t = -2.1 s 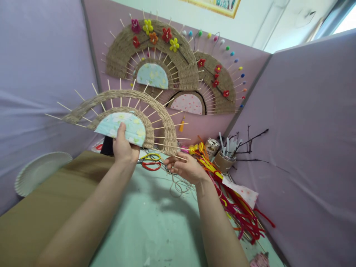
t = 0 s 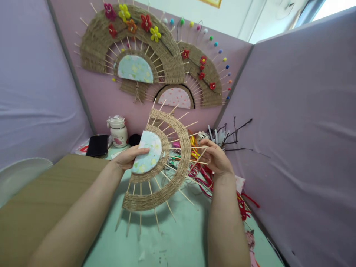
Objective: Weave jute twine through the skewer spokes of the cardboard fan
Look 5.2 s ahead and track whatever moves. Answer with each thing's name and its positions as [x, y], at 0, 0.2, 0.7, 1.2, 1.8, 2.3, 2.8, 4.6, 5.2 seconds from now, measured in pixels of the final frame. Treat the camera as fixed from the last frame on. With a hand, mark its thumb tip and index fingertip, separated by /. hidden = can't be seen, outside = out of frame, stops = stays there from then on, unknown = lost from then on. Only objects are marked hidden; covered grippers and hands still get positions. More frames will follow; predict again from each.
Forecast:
woven skewer fan with light blue center: [160, 157] [159, 160] [159, 162] [163, 165] [166, 151] [173, 146] [184, 149] [177, 142] [173, 140]
jute twine strand: [198, 153] [194, 153] [195, 151] [203, 152] [203, 142] [204, 133] [205, 134] [167, 182] [166, 184]
left hand: [151, 151]/[155, 145] [151, 150]/[154, 145] [153, 152]/[156, 149] [156, 157]/[159, 152] [156, 144]/[161, 141] [166, 149]/[166, 142] [176, 154]/[175, 145] [167, 144]/[166, 136] [163, 143]/[162, 133]
right hand: [202, 150]/[201, 144] [193, 150]/[192, 146] [195, 148]/[195, 144] [209, 143]/[214, 141] [184, 143]/[185, 144] [209, 134]/[212, 130] [204, 134]/[212, 123] [200, 124]/[210, 117] [196, 136]/[205, 128]

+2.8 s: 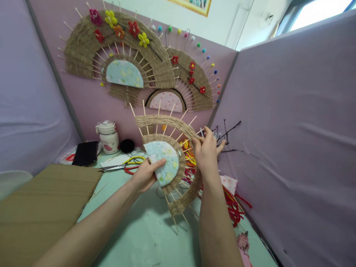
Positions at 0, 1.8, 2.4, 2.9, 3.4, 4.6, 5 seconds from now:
woven skewer fan with light blue center: [176, 154] [169, 147] [165, 145] [156, 155] [161, 168] [152, 179] [151, 178]
jute twine strand: [197, 138] [160, 189] [158, 192] [192, 142] [191, 144] [195, 146] [204, 160]
left hand: [168, 159]/[167, 150] [158, 150]/[157, 141] [154, 149]/[154, 138] [146, 152]/[149, 149] [151, 158]/[156, 154] [147, 163]/[150, 162] [147, 161]/[150, 160]
right hand: [196, 138]/[203, 127] [191, 128]/[201, 121] [188, 140]/[196, 132] [200, 135]/[201, 136] [183, 145]/[181, 140] [202, 145]/[204, 139] [214, 140]/[216, 143]

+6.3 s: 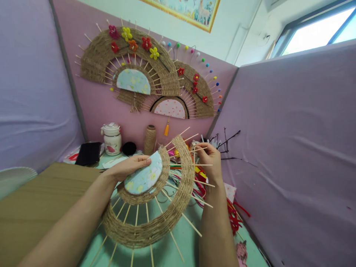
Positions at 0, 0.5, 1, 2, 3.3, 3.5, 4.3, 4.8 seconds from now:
woven skewer fan with light blue center: [156, 182] [156, 188] [157, 194] [156, 193] [157, 183] [159, 181] [163, 177] [161, 171]
jute twine strand: [195, 156] [200, 163] [197, 158] [199, 155] [200, 150] [200, 152] [202, 147] [201, 148]
left hand: [154, 162]/[156, 167] [155, 167]/[156, 173] [156, 173]/[157, 178] [156, 173]/[155, 178] [154, 162]/[152, 166] [154, 160]/[153, 163] [156, 155]/[156, 156] [153, 152]/[153, 151]
right hand: [196, 147]/[195, 148] [206, 146]/[204, 145] [197, 148]/[197, 150] [209, 147]/[205, 149] [214, 143]/[209, 149] [209, 144]/[205, 150] [211, 141]/[198, 148] [216, 140]/[205, 148]

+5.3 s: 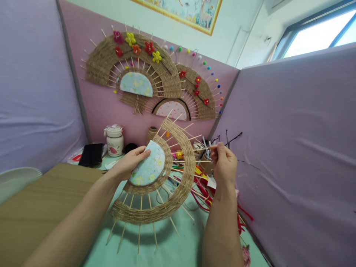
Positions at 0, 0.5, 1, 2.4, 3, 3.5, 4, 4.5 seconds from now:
woven skewer fan with light blue center: [162, 171] [163, 167] [170, 173] [162, 194] [161, 195] [161, 196] [162, 196] [165, 197]
jute twine strand: [203, 150] [200, 148] [202, 151] [190, 156] stops
left hand: [155, 152]/[152, 153] [153, 149]/[153, 150] [160, 155]/[161, 156] [136, 139]/[139, 134] [133, 139]/[135, 140] [133, 139]/[134, 140] [133, 139]/[137, 141] [145, 146]/[148, 153]
right hand: [220, 142]/[210, 148] [211, 142]/[199, 149] [207, 146]/[205, 154] [193, 150]/[196, 159] stops

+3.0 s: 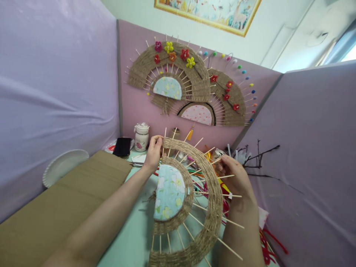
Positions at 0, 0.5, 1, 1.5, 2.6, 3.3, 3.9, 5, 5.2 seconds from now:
woven skewer fan with light blue center: [184, 195] [184, 195] [185, 196] [187, 198] [184, 180] [184, 172] [182, 161] [179, 151] [178, 148]
jute twine strand: [215, 162] [215, 162] [215, 162] [216, 162] [220, 159] [224, 158] [219, 156] stops
left hand: [162, 137]/[162, 138] [161, 137]/[162, 138] [162, 137]/[164, 139] [170, 145]/[172, 152] [170, 161]/[172, 157] [169, 156]/[171, 151] [168, 151]/[168, 149] [163, 145]/[165, 141] [163, 144]/[165, 140]
right hand: [220, 156]/[222, 166] [219, 156]/[221, 166] [219, 156]/[222, 166] [220, 156]/[222, 165] [231, 153]/[225, 159] [239, 152]/[221, 160] [230, 152]/[221, 159] [239, 152]/[220, 159] [239, 152]/[221, 159]

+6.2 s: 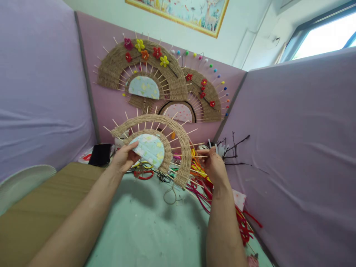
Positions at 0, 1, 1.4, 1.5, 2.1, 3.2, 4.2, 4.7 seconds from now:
woven skewer fan with light blue center: [155, 139] [146, 132] [142, 129] [142, 128] [140, 126] [140, 127] [150, 133] [149, 135]
jute twine strand: [199, 152] [193, 151] [193, 145] [193, 144] [190, 149] [191, 155] [193, 157] [192, 160]
left hand: [140, 143]/[140, 138] [134, 139]/[133, 135] [129, 138]/[127, 132] [129, 138]/[127, 131] [126, 137]/[125, 132] [127, 137]/[127, 131] [134, 141]/[136, 135] [134, 141]/[136, 135]
right hand: [212, 145]/[198, 154] [202, 148]/[198, 155] [203, 148]/[198, 154] [204, 147]/[198, 153] [198, 149]/[191, 155] [191, 151]/[194, 158] [193, 152]/[192, 156] [198, 152]/[197, 154]

